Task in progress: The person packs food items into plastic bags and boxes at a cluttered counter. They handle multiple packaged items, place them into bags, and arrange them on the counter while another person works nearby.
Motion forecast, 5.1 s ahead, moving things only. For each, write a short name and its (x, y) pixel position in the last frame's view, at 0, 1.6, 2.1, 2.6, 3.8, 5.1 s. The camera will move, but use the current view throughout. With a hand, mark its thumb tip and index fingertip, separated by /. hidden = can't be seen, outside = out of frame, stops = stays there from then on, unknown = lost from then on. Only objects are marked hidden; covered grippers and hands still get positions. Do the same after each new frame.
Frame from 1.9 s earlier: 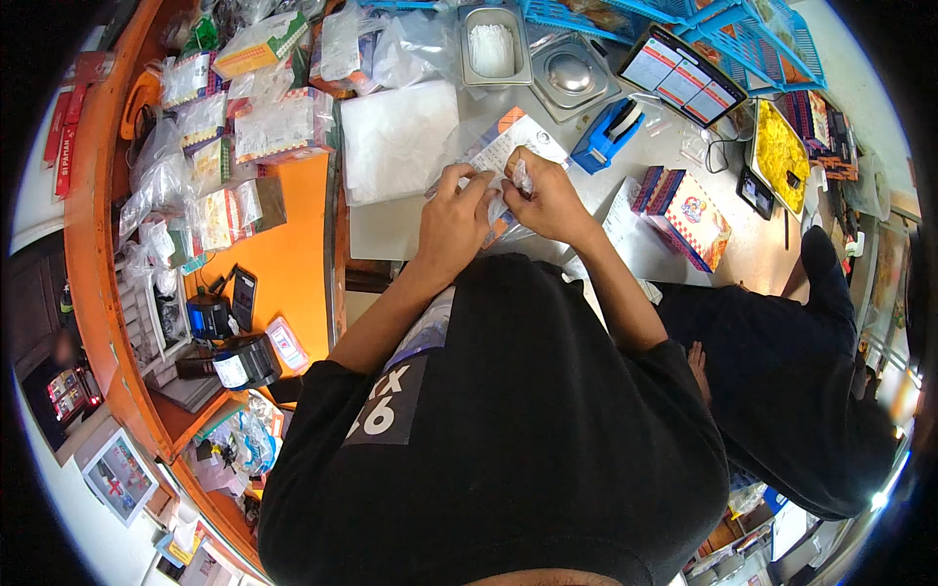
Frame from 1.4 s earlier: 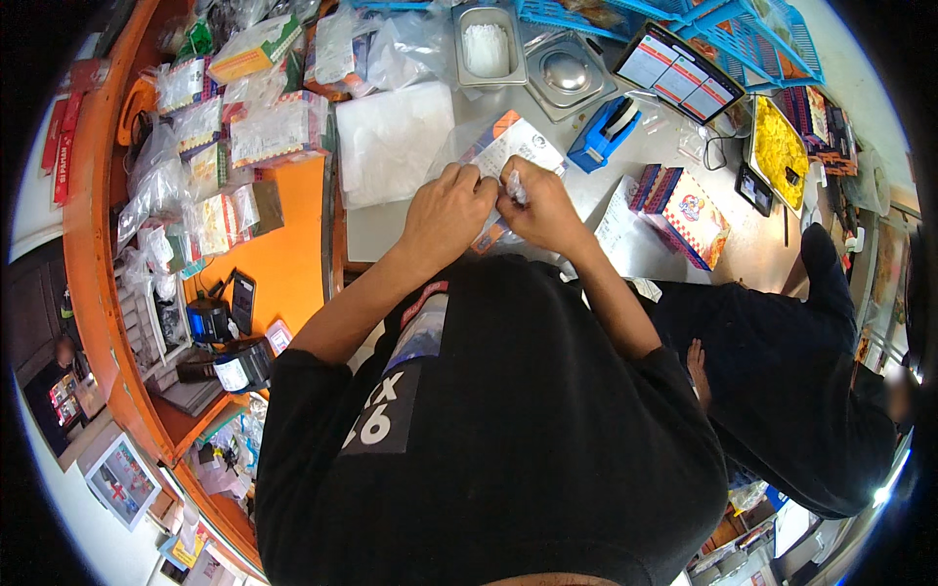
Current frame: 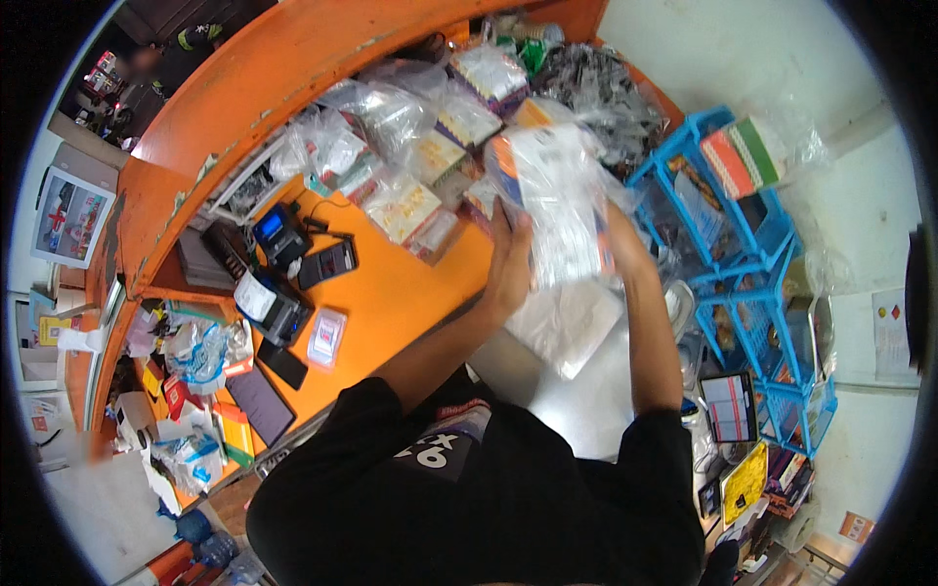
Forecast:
bagged orange and blue boxes with receipt: (554, 205) (526, 116) stops
long paper receipt: (629, 485) (629, 485) (629, 485) (629, 485) (593, 454) (603, 453)
checkered fried chicken box: (668, 497) (668, 497) (668, 497) (668, 497) (666, 484) (592, 477)

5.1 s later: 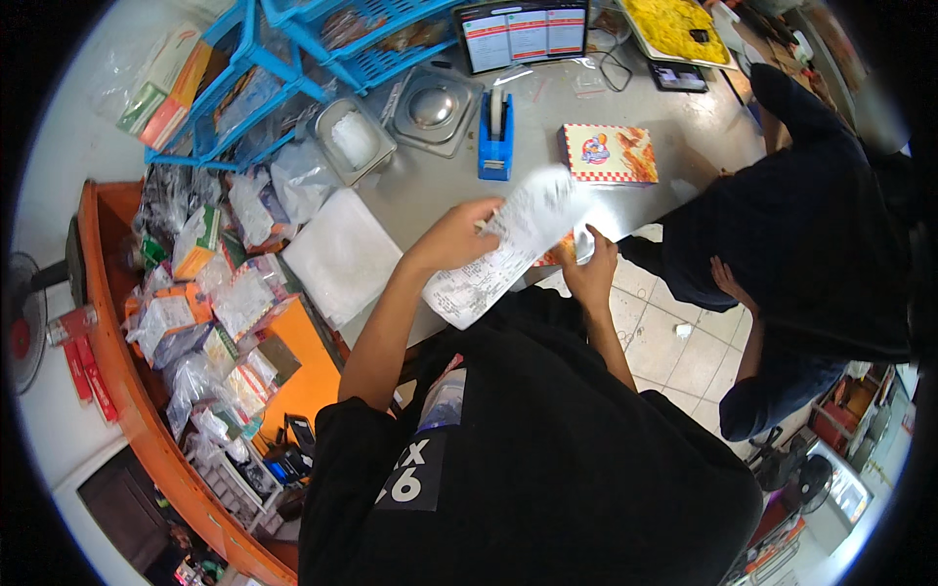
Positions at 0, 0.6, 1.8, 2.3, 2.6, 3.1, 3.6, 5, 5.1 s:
long paper receipt: (506, 246) (525, 238) (482, 214) (500, 208) (496, 212) (493, 245) (504, 226) (408, 268) (405, 265)
checkered fried chicken box: (560, 249) (521, 228) (487, 208) (500, 219) (497, 221) (494, 245) (500, 225) (395, 262) (394, 260)
left hand: (493, 241)/(516, 217) (492, 241)/(460, 225) (467, 219)/(466, 211) (472, 217)/(475, 218) (471, 220)/(473, 220) (495, 197)/(450, 156) (487, 174)/(465, 158) (370, 282)/(364, 255) (358, 277)/(345, 252)
right hand: (564, 242)/(591, 226) (558, 240)/(565, 232) (497, 168)/(515, 160) (509, 236)/(509, 230) (491, 251)/(505, 235) (484, 261)/(499, 252) (489, 242)/(505, 231) (584, 166)/(621, 158) (609, 161)/(653, 152)

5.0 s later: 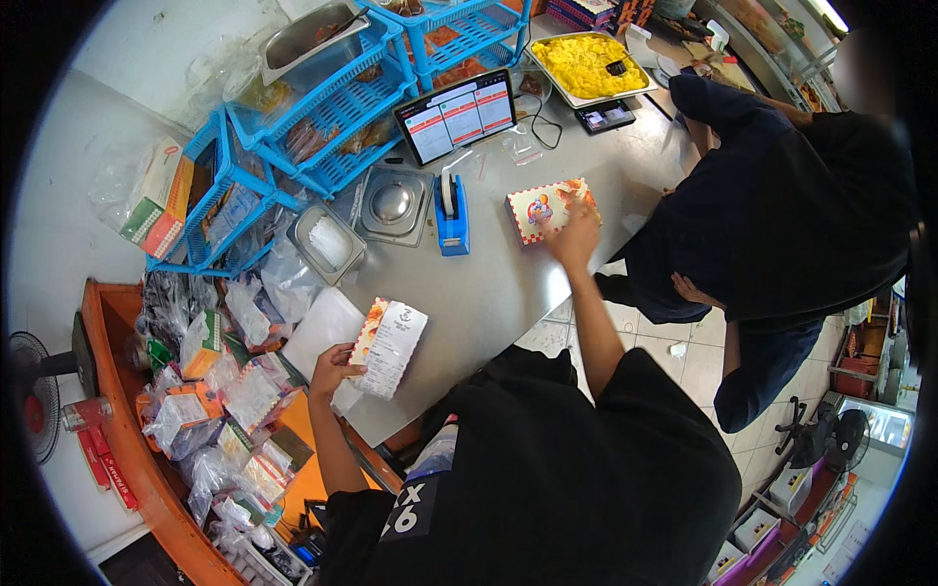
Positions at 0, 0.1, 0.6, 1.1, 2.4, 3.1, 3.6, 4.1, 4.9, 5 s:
long paper receipt: (393, 349) (391, 347) (388, 351) (388, 351) (388, 351) (388, 351) (388, 351) (388, 351) (436, 304) (439, 301)
checkered fried chicken box: (385, 347) (384, 345) (380, 347) (380, 347) (380, 347) (380, 347) (380, 347) (380, 347) (435, 308) (436, 304)
checkered fried chicken box: (553, 209) (557, 213) (502, 308) (371, 357) (390, 273) (404, 284) (474, 310) (530, 278) (536, 271) (536, 271)
left hand: (367, 368)/(357, 345) (355, 365)/(340, 344) (494, 335)/(484, 329) (365, 397)/(359, 380) (389, 317)/(382, 299) (389, 332)/(392, 307) (421, 359)/(470, 337) (356, 359)/(347, 347) (356, 363)/(349, 362) (360, 367)/(350, 369)
right hand: (537, 227)/(568, 210) (558, 217)/(596, 196) (509, 319)/(538, 277) (460, 212)/(477, 209) (429, 313)/(437, 320) (434, 309)/(442, 318) (487, 352)/(487, 305) (534, 280)/(552, 273) (420, 342)/(412, 323) (422, 334)/(414, 317)

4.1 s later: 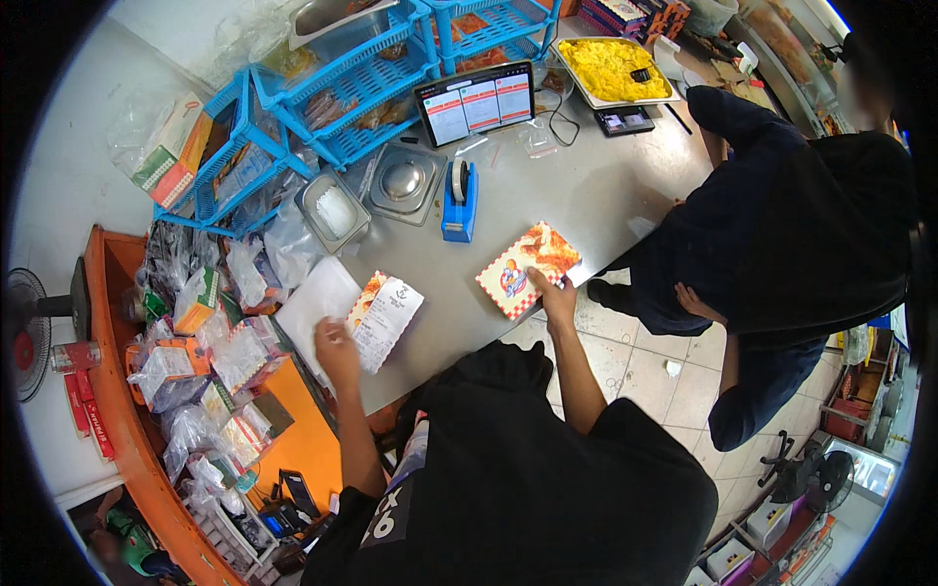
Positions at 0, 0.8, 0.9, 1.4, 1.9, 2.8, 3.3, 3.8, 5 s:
long paper receipt: (385, 322) (427, 283) (430, 281) (435, 277) (440, 298) stops
checkered fried chicken box: (380, 319) (428, 291) (429, 286) (429, 286) (432, 299) stops
clear plastic bag: hidden (334, 316) (334, 316) (335, 319) (330, 332) (436, 220) (396, 320) (327, 412) (331, 357)
left hand: (345, 335)/(337, 322) (345, 339)/(338, 338) (348, 344)/(339, 346) (334, 353)/(323, 343) (308, 343)/(292, 324) (393, 233)/(399, 229) (367, 317)/(377, 314) (296, 418)/(284, 414) (302, 347)/(301, 342)
right hand: (531, 271)/(550, 267) (410, 323)/(405, 304) (414, 315)/(407, 298) (410, 306)/(404, 294) (341, 353)/(331, 326) (518, 216)/(506, 208) (396, 353)/(394, 345) (367, 389)/(369, 376) (533, 304)/(525, 233)

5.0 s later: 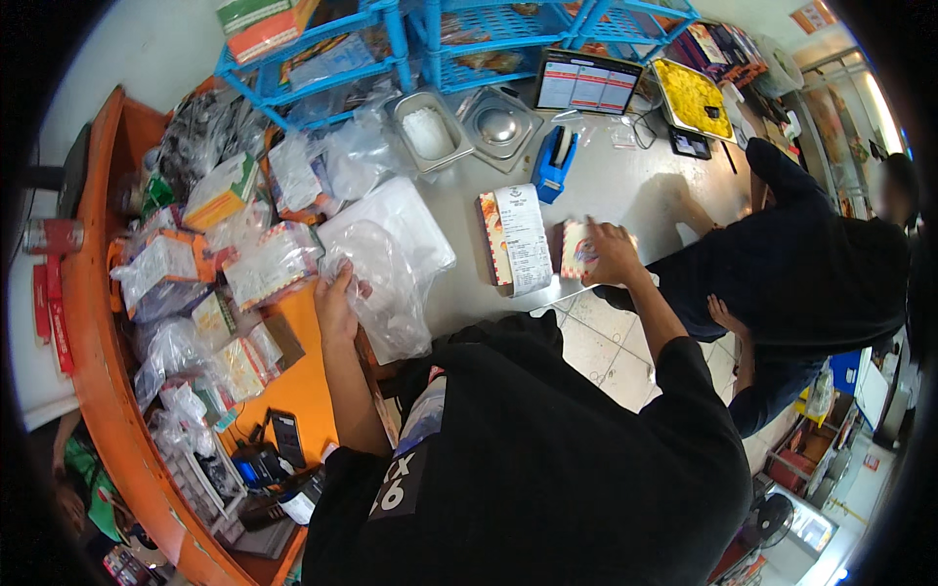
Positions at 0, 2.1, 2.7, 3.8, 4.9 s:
checkered fried chicken box: (595, 249) (407, 304) (403, 270) (386, 272) (386, 272)
clear plastic bag: (377, 286) (394, 320) (400, 284) (376, 288) (302, 262)
left hand: (348, 267)/(345, 262) (386, 306)/(367, 301) (429, 322)/(422, 309) (349, 346)/(322, 329) (322, 346)/(282, 318)
right hand: (587, 279)/(596, 212) (433, 335)/(390, 285) (410, 299)/(408, 234) (405, 245)/(397, 243) (367, 250)/(351, 246)

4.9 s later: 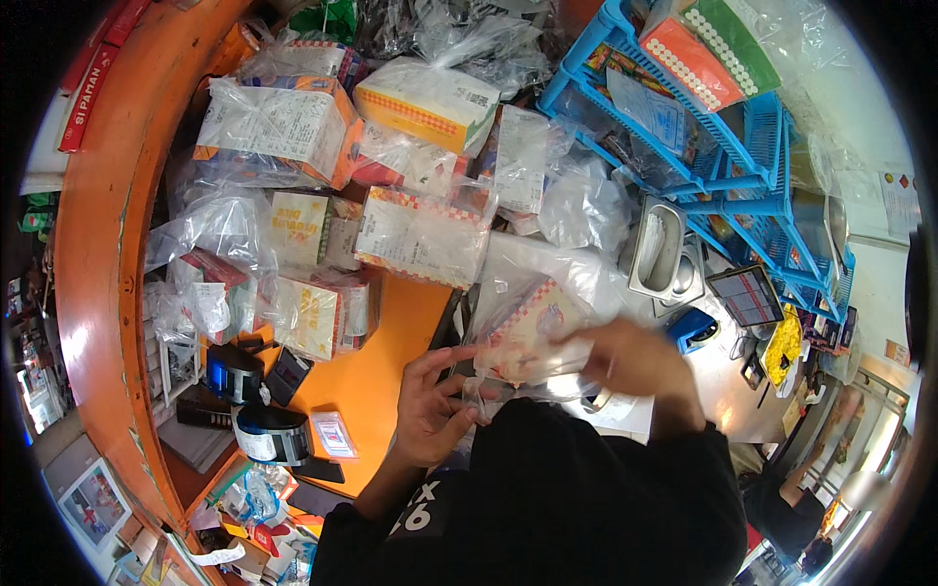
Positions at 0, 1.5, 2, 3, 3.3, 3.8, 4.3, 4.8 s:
small bagged orange box with receipt: (519, 161) (180, 329) (93, 394) hidden hidden (79, 430) stops
checkered fried chicken box: (531, 331) (531, 331) (531, 331) (531, 331) (538, 341) (534, 342) (516, 369) (531, 351)
clear plastic bag: (535, 334) hidden hidden (548, 350) (543, 349) (535, 350) (520, 383) (537, 391)
left hand: (478, 413)/(449, 349) (191, 491)/(151, 451) (105, 379)/(85, 385) (528, 351)/(525, 311) (474, 383)/(478, 375) (480, 388)/(481, 378) (469, 356)/(463, 337) (489, 424)/(486, 375)
right hand: (573, 348)/(556, 324) (272, 489)/(220, 464) (309, 310)/(281, 266) (617, 382)/(652, 385) (638, 326)/(651, 313) (585, 190)/(598, 179) (554, 354)/(546, 337) (561, 364)/(577, 332)

